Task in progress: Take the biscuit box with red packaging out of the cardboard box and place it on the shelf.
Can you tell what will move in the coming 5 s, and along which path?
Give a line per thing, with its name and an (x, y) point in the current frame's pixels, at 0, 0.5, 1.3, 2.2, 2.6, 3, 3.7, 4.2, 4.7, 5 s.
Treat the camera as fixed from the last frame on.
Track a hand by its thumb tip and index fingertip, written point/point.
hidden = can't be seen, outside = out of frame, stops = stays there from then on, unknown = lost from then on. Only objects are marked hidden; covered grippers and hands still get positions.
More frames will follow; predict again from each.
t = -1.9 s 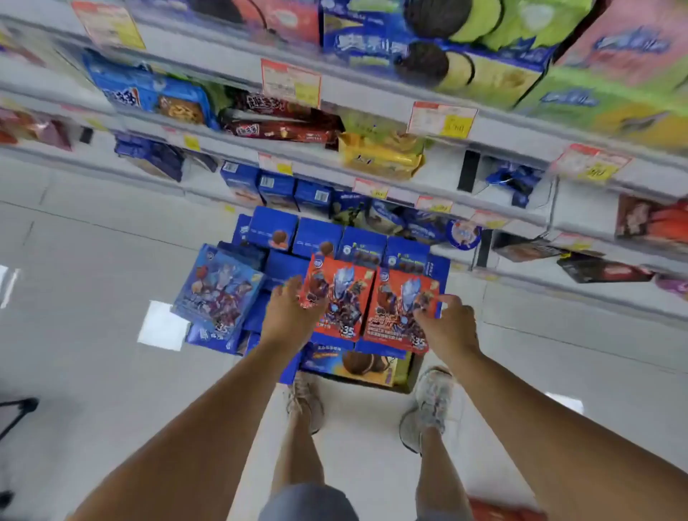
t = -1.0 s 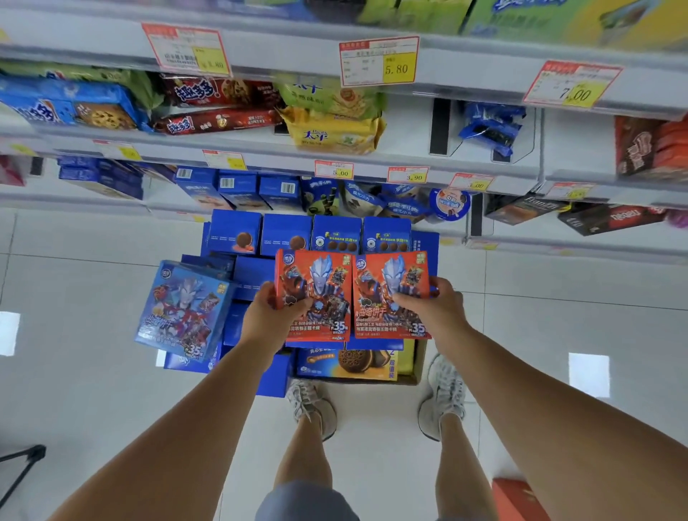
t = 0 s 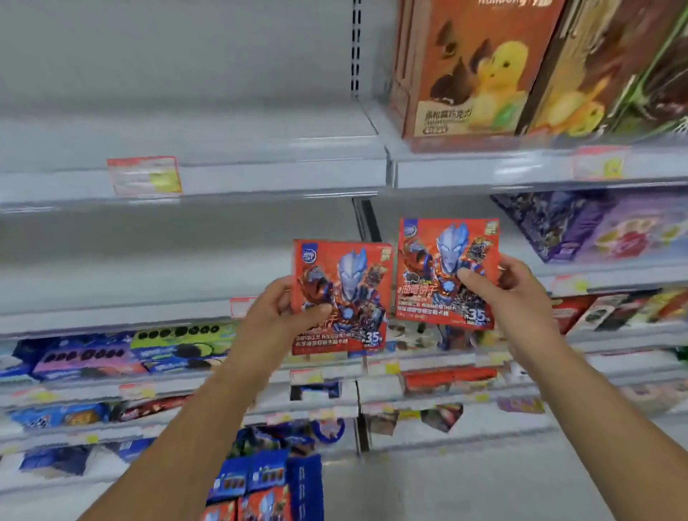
red Ultraman biscuit box: (447, 273) (415, 228) (414, 210) (414, 210) hidden hidden hidden hidden hidden hidden
red Ultraman biscuit box: (341, 298) (342, 258) (367, 257) (419, 224) (407, 213) stops
red Ultraman biscuit box: (265, 506) (265, 506) hidden hidden hidden hidden outside outside (361, 408) (443, 269)
red Ultraman biscuit box: (218, 512) hidden hidden hidden hidden hidden outside outside (281, 407) (334, 313)
left hand: (327, 313)/(318, 286) (333, 268)/(321, 251) (354, 269)/(347, 247) (403, 282)/(376, 239) (401, 283)/(374, 238) (390, 286)/(366, 242) outside outside (276, 424)/(262, 394) (330, 335)/(314, 307)
right hand: (459, 274)/(475, 258) (423, 230)/(438, 208) (419, 245)/(414, 222) (424, 244)/(436, 227) (411, 233)/(425, 220) (428, 228)/(447, 207) outside/(284, 512) outside (374, 427)/(386, 398) (446, 293)/(464, 265)

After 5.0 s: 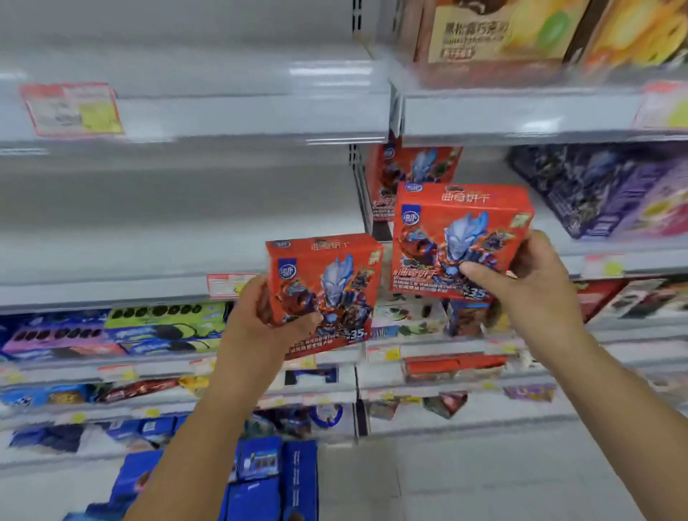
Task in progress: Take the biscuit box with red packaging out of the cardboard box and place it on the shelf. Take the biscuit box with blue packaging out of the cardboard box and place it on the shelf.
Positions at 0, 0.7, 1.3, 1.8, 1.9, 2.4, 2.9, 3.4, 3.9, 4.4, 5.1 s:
red Ultraman biscuit box: (459, 243) (426, 189) (435, 155) (435, 155) (435, 155) hidden hidden hidden hidden hidden hidden
red Ultraman biscuit box: (325, 294) (353, 266) (438, 219) (435, 207) (431, 206) (426, 201) stops
light blue Ultraman biscuit box: outside outside outside outside outside outside outside outside outside (323, 407) (541, 196)
light blue Ultraman biscuit box: hidden hidden hidden hidden hidden hidden hidden outside outside (254, 403) (439, 272)
left hand: (319, 320)/(300, 287) (345, 289)/(320, 255) (414, 250)/(384, 210) (393, 268)/(360, 225) (394, 268)/(361, 226) (289, 377)/(274, 338) outside outside outside (265, 412)/(275, 392) (421, 281)/(412, 254)
right hand: (461, 272)/(484, 239) (430, 205)/(445, 186) (460, 244)/(463, 203) (453, 225)/(457, 196) (449, 224)/(454, 200) (398, 342)/(395, 327) outside outside outside (334, 438)/(345, 396) (557, 209)/(573, 174)

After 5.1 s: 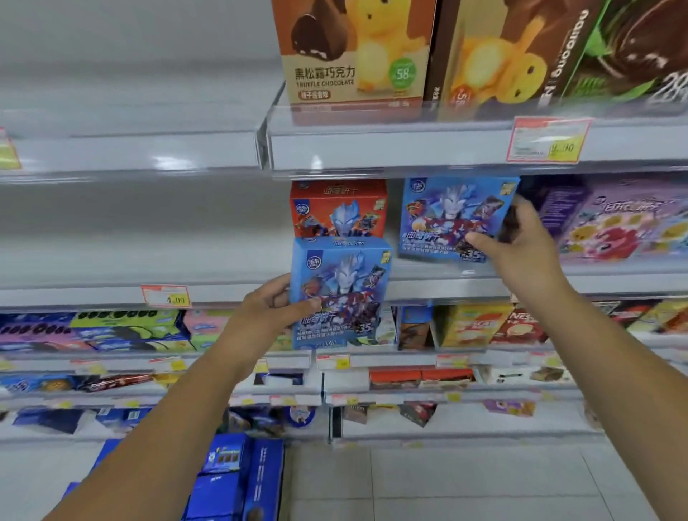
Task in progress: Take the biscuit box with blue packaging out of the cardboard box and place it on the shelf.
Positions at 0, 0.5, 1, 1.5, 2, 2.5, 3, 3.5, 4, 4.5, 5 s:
light blue Ultraman biscuit box: (456, 219) (425, 207) (428, 206) (428, 206) hidden hidden hidden hidden hidden hidden hidden
light blue Ultraman biscuit box: (340, 293) (337, 296) (396, 292) (453, 223) (437, 221) stops
blue Oreo box, white filling: outside outside outside outside outside outside outside outside outside outside (138, 516)
left hand: (319, 302)/(317, 274) (312, 311)/(317, 285) (362, 307)/(367, 273) (336, 267)/(300, 219) (331, 268)/(309, 233) (310, 284)/(278, 237) (125, 495)/(123, 456) outside/(136, 501) outside/(165, 511) outside/(168, 493) outside/(127, 500)
right hand: (468, 234)/(487, 198) (438, 216)/(454, 193) (420, 312)/(431, 268) (468, 234)/(484, 205) (451, 233)/(466, 210) (454, 262)/(478, 230) (246, 445)/(242, 427) (211, 502)/(227, 486) outside/(220, 516) outside/(195, 492) outside/(233, 483)

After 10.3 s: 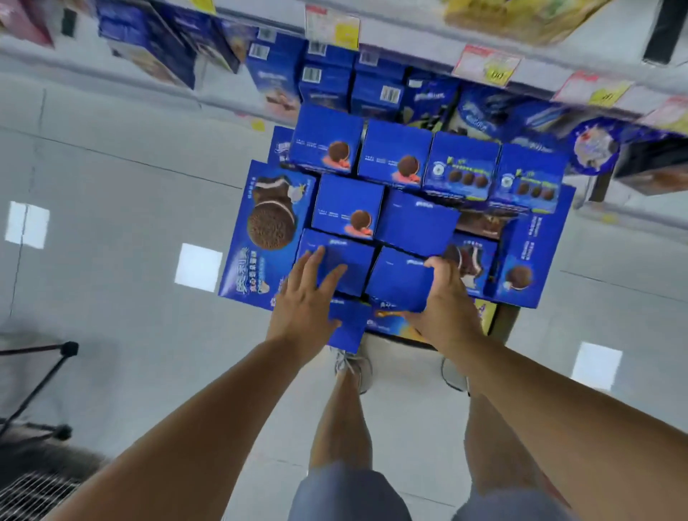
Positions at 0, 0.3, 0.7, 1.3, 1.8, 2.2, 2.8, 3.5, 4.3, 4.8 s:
blue Oreo box, chocolate filling: (401, 280) (423, 297) (344, 250) (350, 164) hidden hidden hidden hidden hidden hidden
blue Oreo box, chocolate filling: (417, 223) (417, 223) (422, 223) (638, 199) hidden hidden hidden hidden hidden hidden
left hand: (339, 316)/(339, 259) (383, 319)/(370, 232) (331, 259)/(317, 222) (320, 205)/(278, 90) unknown
right hand: (400, 310)/(425, 264) (435, 326)/(453, 264) (430, 248)/(453, 206) (677, 253)/outside unknown

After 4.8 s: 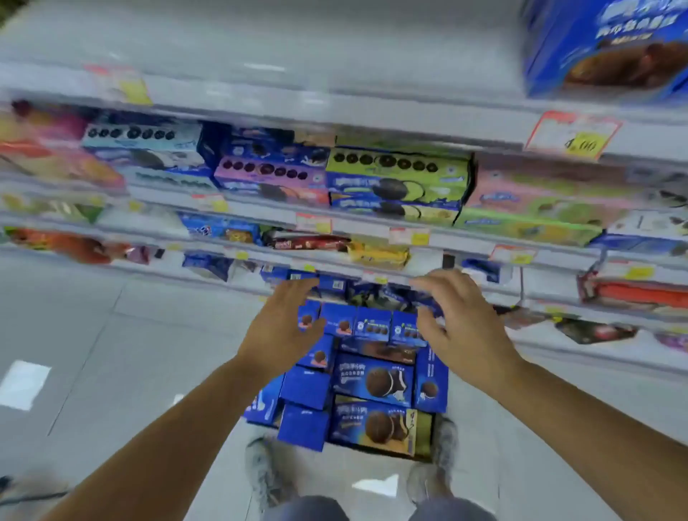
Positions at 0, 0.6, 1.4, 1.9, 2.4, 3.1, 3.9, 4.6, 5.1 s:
blue Oreo box, white filling: (303, 426) (303, 426) (280, 416) (245, 395) (248, 352) outside outside (452, 19) (488, 20)
blue Oreo box, pink filling: (306, 388) (306, 388) (306, 388) (307, 395) (345, 367) (453, 47) outside outside outside
left hand: (325, 321)/(328, 279) (274, 437)/(277, 391) (267, 427)/(273, 389) (238, 398)/(239, 374) (233, 367)/(230, 326) (238, 7)/outside (302, 1)/outside (443, 28)/outside (483, 40)/outside
right hand: (419, 303)/(410, 281) (297, 466)/(318, 407) (306, 399)/(314, 391) (307, 417)/(325, 383) (357, 375)/(368, 342) (445, 79)/outside outside outside outside

